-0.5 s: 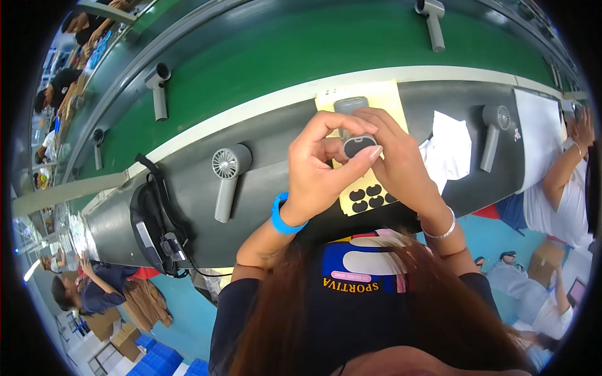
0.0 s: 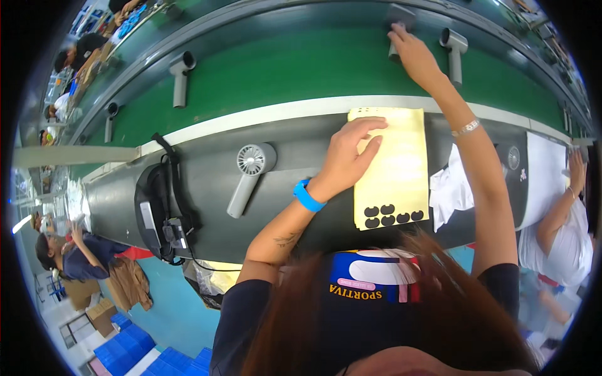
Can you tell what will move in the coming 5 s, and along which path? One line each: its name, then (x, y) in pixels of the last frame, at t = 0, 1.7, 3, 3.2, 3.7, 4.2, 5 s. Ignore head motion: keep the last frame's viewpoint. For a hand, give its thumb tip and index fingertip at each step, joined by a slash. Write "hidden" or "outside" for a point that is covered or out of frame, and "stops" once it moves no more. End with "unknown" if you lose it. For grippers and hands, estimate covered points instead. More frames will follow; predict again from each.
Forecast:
gray handheld fan: (399, 25) (361, 61) stops
gray handheld fan: (454, 52) (454, 52) (425, 171) (397, 187) (394, 176) (388, 180) (392, 183)
black oval sticker: (417, 215) (411, 223) (445, 203) (454, 197) (467, 229) (475, 265) (431, 269)
left hand: (378, 141)/(381, 119) (398, 184)/(395, 145) (415, 200)/(428, 172) (395, 199)/(411, 178) (386, 201)/(391, 186) (380, 214)/(391, 192) (402, 240)/(416, 212)
right hand: (408, 52)/(388, 33) (418, 209)/(421, 209) (431, 194)/(484, 172) (403, 215)/(444, 197) (430, 223)/(455, 215) (458, 237)/(481, 231) (427, 238)/(453, 227)

